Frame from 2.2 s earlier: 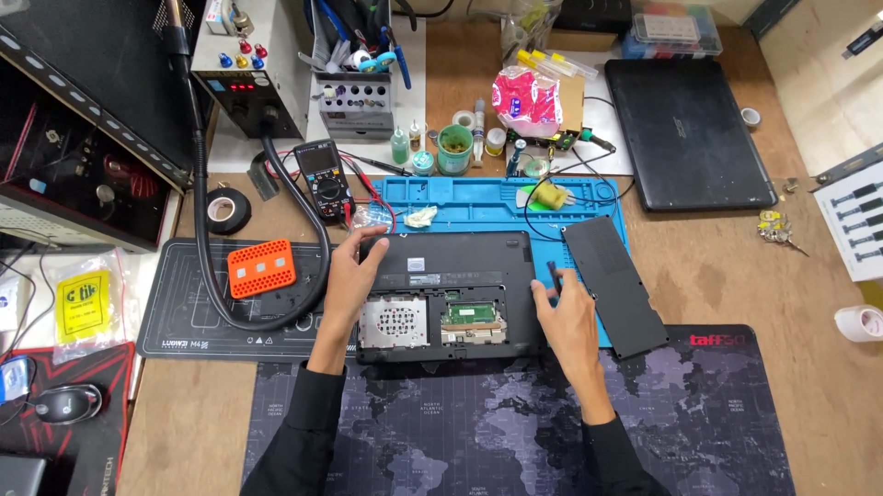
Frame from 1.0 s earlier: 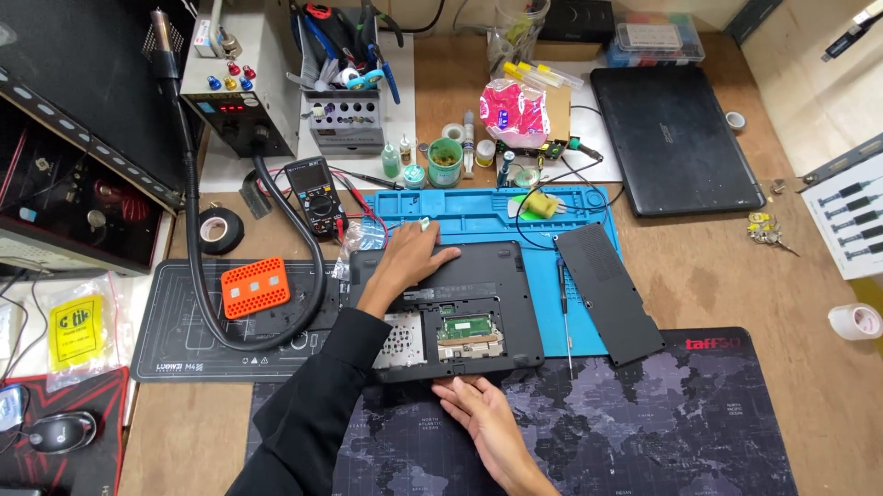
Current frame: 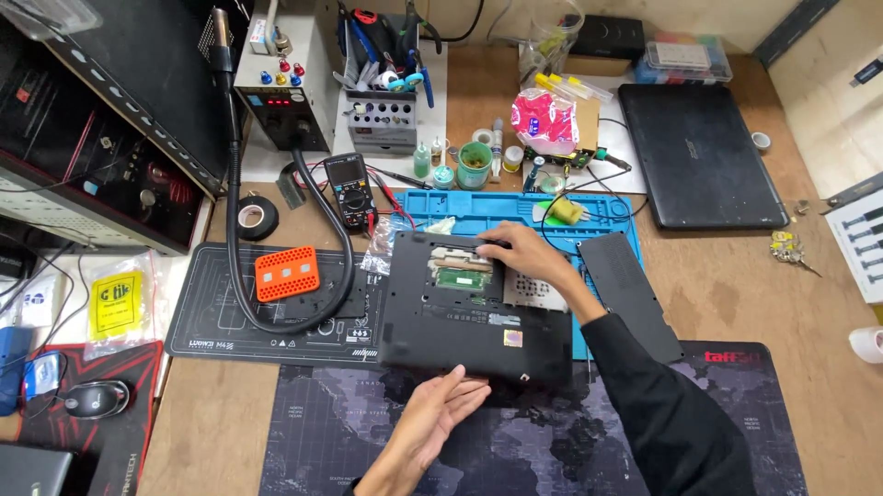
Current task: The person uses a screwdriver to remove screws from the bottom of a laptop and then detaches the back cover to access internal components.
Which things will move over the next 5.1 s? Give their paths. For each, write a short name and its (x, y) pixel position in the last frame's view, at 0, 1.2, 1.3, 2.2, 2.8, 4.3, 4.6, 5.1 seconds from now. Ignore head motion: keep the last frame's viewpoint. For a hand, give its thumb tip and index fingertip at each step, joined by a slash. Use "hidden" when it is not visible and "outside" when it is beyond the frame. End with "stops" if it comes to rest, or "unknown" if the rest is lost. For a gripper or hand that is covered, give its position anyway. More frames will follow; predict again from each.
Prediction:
black laptop cover panel: (624, 289) (624, 289) (636, 286) (616, 282) (534, 252) (480, 278) stops
left hand: (461, 366)/(477, 379) (559, 281)/(552, 299) (570, 278)/(562, 287) (587, 243)/(584, 227) (459, 233)/(458, 230) (422, 303)/(418, 250) (421, 303)/(414, 255) (422, 303)/(413, 283)
right hand: (479, 248)/(474, 239) (575, 275)/(574, 256) (593, 281)/(598, 264) (604, 324)/(649, 284) (584, 271)/(611, 234) (544, 294)/(540, 253) (543, 295)/(537, 258) (544, 297)/(547, 279)

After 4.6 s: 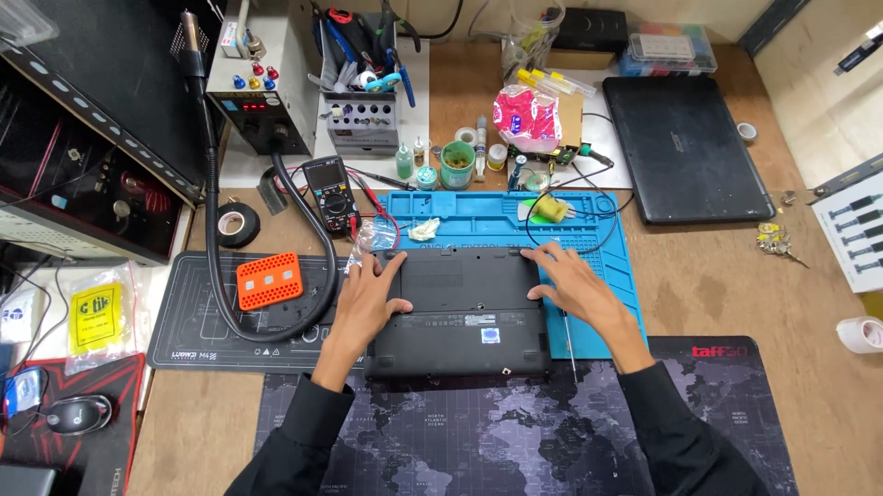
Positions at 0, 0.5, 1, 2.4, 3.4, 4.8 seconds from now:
left hand: (409, 307)/(401, 258) (410, 307)/(400, 286) (412, 306)/(403, 287) (480, 289)/(479, 259) (516, 280)/(515, 256) (417, 306)/(410, 270)
right hand: (532, 295)/(525, 257) (533, 297)/(536, 279) (524, 298)/(531, 279) (483, 282)/(490, 258) (519, 281)/(523, 259) (440, 322)/(432, 287)

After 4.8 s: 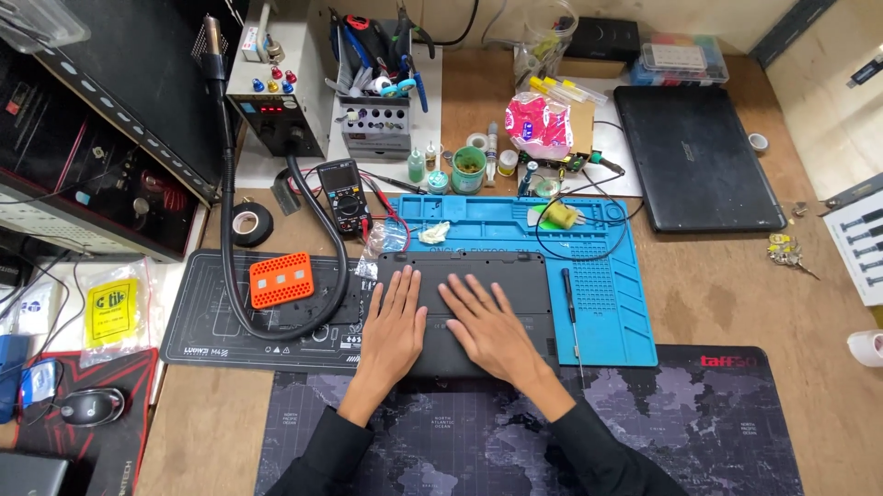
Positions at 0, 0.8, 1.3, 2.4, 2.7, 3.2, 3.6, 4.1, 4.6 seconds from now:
black precision screwdriver: (573, 314) (573, 314) (544, 230) (483, 195) (495, 223) (521, 292) (534, 299) (613, 251) (634, 196)
left hand: (425, 308)/(420, 272) (409, 305)/(404, 281) (424, 263)/(424, 259) (430, 209)/(426, 211) (425, 237)/(422, 234) (439, 301)/(430, 294) (450, 308)/(442, 302) (519, 310)/(504, 265) (540, 293)/(538, 272)
right hand: (448, 325)/(441, 290) (565, 305)/(585, 281) (560, 258)/(560, 250) (494, 237)/(492, 230) (508, 243)/(513, 236) (547, 295)/(562, 285) (551, 300)/(564, 291) (613, 270)/(673, 252) (593, 238)/(615, 217)

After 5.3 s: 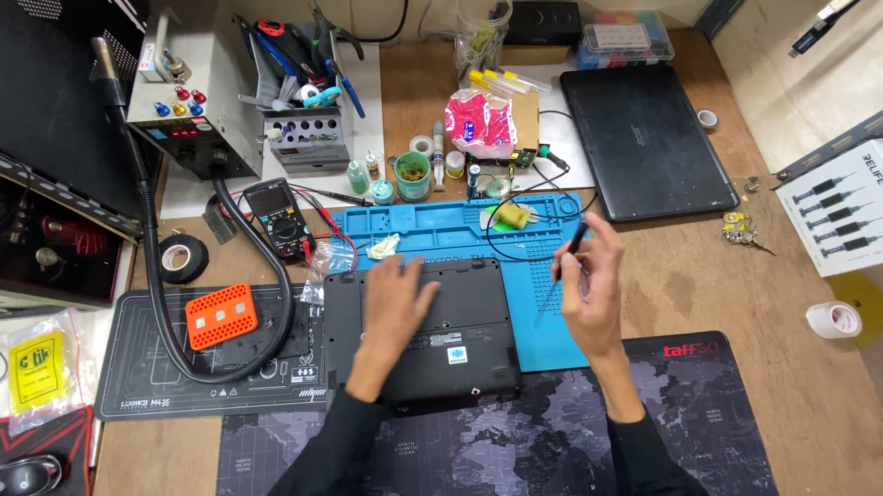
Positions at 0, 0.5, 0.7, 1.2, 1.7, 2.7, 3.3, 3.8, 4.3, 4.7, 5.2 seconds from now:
black laptop with service bay: (421, 333) (421, 333) (421, 333) (392, 354) (396, 306) stops
black laptop cover panel: (436, 299) (436, 299) (436, 299) (416, 319) (426, 290) (426, 309) stops
black precision screwdriver: (566, 258) (465, 261) (450, 263) (452, 286) (476, 292) (485, 266) (523, 310) (522, 332) (467, 399) (423, 397) (418, 402)
left hand: (437, 283)/(422, 262) (435, 407)/(449, 403) (428, 400)/(438, 399) (351, 379)/(337, 356) (332, 290)/(333, 282) (387, 322)/(385, 296) (441, 335)/(446, 325) (443, 344)/(444, 344) (391, 351)/(409, 332) (366, 362)/(385, 345) (384, 377)/(406, 365)
right hand: (570, 256)/(589, 216) (457, 268)/(458, 253) (449, 269)/(447, 257) (438, 298)/(469, 299) (456, 309)/(465, 300) (480, 273)/(471, 253) (542, 304)/(550, 292) (530, 329)/(545, 322) (483, 402)/(500, 396) (435, 407)/(435, 399) (408, 417)/(428, 405)

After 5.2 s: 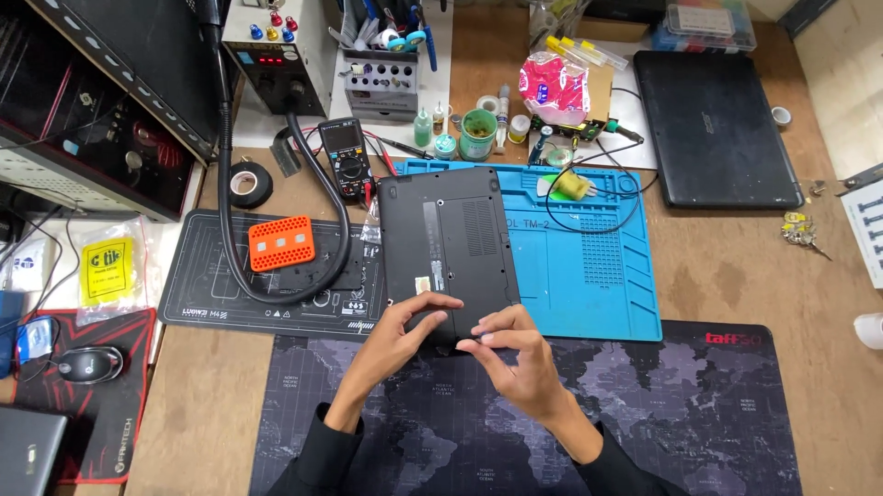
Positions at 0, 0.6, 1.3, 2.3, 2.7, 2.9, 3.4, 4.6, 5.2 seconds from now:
black laptop with service bay: (448, 259) (448, 259) (448, 259) (448, 259) (448, 260) (451, 263) (504, 311) (510, 323) (510, 323)
black laptop cover panel: (477, 263) (477, 263) (477, 263) (477, 263) (479, 268) (482, 271) (530, 285) stops
black precision screwdriver: (477, 338) (477, 336) (475, 345) (523, 262) (515, 247) (513, 246) (552, 235) (501, 181) (492, 183)
left hand: (444, 311)/(463, 306) (477, 339)/(475, 336) (475, 344)/(473, 342) (415, 281)/(421, 257) (388, 236)/(384, 229) (388, 241)/(387, 232) (463, 354)/(450, 359) (445, 247)/(455, 246) (438, 178)/(438, 176)
right hand: (463, 353)/(490, 340) (473, 344)/(487, 335) (460, 358)/(484, 347) (522, 274)/(520, 253) (500, 250)/(510, 252) (493, 247)/(513, 253) (521, 260)/(529, 251) (494, 185)/(480, 174) (489, 183)/(484, 174)

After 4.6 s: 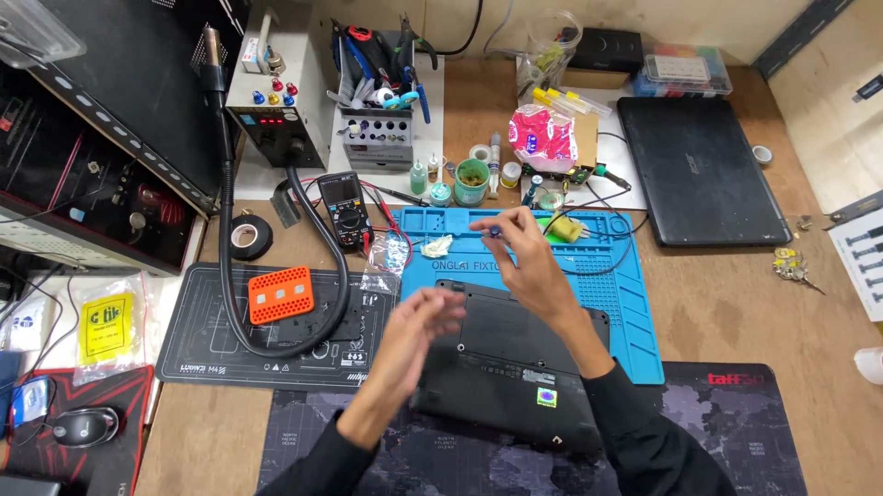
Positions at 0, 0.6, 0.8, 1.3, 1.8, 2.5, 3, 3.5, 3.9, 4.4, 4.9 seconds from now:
black precision screwdriver: (494, 233) (485, 234) (482, 234) (497, 241) (521, 272) (503, 292) (482, 300) (490, 298) (497, 297) (514, 276) (495, 275)
left hand: (441, 298)/(452, 297) (434, 223)/(434, 222) (436, 222)/(435, 222) (438, 219)/(437, 216) (434, 299)/(429, 297) (427, 302)/(421, 292) (419, 297)/(414, 295) (422, 299)/(417, 293) (430, 305)/(426, 300) (470, 317)/(461, 286) (469, 317)/(463, 287)
right hand: (487, 237)/(473, 227) (482, 233)/(477, 225) (478, 235)/(472, 227) (494, 241)/(489, 236) (536, 272)/(542, 262) (517, 294)/(524, 284) (492, 303)/(493, 296) (501, 300)/(503, 292) (506, 298)/(517, 291) (525, 274)/(547, 253) (502, 275)/(511, 256)

